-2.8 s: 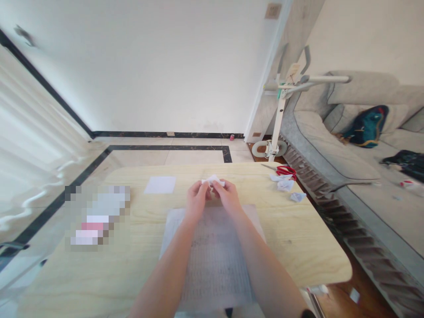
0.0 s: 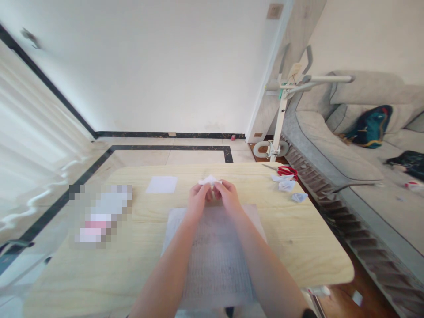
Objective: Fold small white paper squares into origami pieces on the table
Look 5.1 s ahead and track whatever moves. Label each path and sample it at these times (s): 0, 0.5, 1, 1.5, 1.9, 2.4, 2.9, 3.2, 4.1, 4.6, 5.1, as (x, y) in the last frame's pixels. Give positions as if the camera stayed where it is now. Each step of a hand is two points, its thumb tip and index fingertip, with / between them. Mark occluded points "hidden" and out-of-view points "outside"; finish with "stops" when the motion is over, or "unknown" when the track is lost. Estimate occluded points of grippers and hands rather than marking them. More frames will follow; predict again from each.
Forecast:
left hand: (210, 185)/(211, 197) (212, 186)/(212, 199) (209, 185)/(207, 198) (208, 184)/(207, 197) (208, 184)/(206, 195) (208, 183)/(207, 194) (207, 181)/(205, 190) (210, 181)/(209, 190) (202, 180)/(207, 188) (207, 181)/(208, 188) (209, 181)/(207, 188)

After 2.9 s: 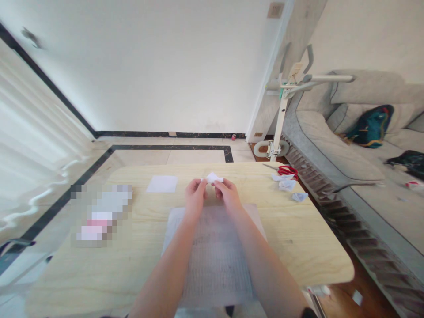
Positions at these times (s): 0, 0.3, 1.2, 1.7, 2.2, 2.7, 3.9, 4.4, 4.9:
left hand: (207, 181)/(205, 189) (210, 180)/(209, 190) (202, 179)/(207, 188) (207, 180)/(208, 187) (209, 180)/(207, 187) (211, 181)/(209, 191) (211, 181)/(208, 188) (213, 183)/(212, 184) (212, 183)/(213, 183)

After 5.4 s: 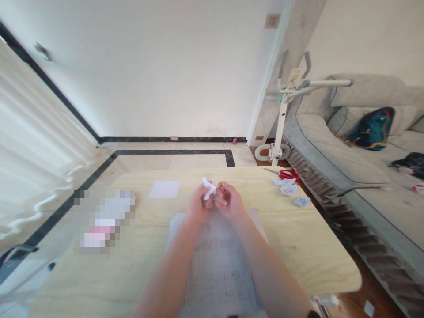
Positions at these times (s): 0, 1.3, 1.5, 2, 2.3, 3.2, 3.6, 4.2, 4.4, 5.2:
folded white origami paper: (209, 187) (209, 194) (209, 196) (210, 196) (211, 197) (211, 196) (211, 196) (211, 189) stops
left hand: (210, 188)/(212, 185) (210, 194)/(212, 194) (210, 195)/(212, 197) (211, 195)/(211, 200) (211, 194)/(214, 201) (211, 194)/(214, 202) (211, 194)/(214, 202) (211, 188)/(212, 197) (211, 187)/(212, 195) (210, 186)/(215, 192)
right hand: (223, 186)/(221, 188) (217, 190)/(221, 206) (217, 192)/(217, 206) (216, 193)/(217, 207) (217, 193)/(216, 206) (217, 194)/(216, 206) (217, 194)/(215, 206) (217, 191)/(212, 200) (215, 192)/(212, 201) (216, 189)/(214, 198)

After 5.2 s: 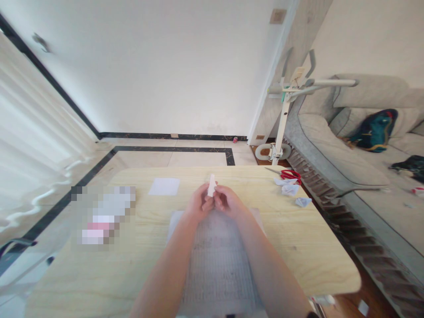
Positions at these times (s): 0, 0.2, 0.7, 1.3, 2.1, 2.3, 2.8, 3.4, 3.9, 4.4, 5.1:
left hand: (211, 184)/(216, 191) (210, 184)/(213, 192) (211, 184)/(213, 192) (212, 184)/(213, 193) (212, 183)/(211, 194) (212, 183)/(210, 195) (213, 185)/(209, 197) (214, 187)/(210, 198) (213, 186)/(212, 196) stops

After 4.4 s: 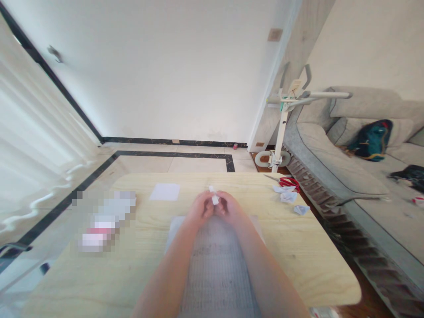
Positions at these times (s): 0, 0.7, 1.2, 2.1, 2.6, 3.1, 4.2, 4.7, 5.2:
left hand: (214, 193)/(215, 201) (213, 194)/(214, 202) (214, 195)/(216, 202) (215, 196)/(209, 209) stops

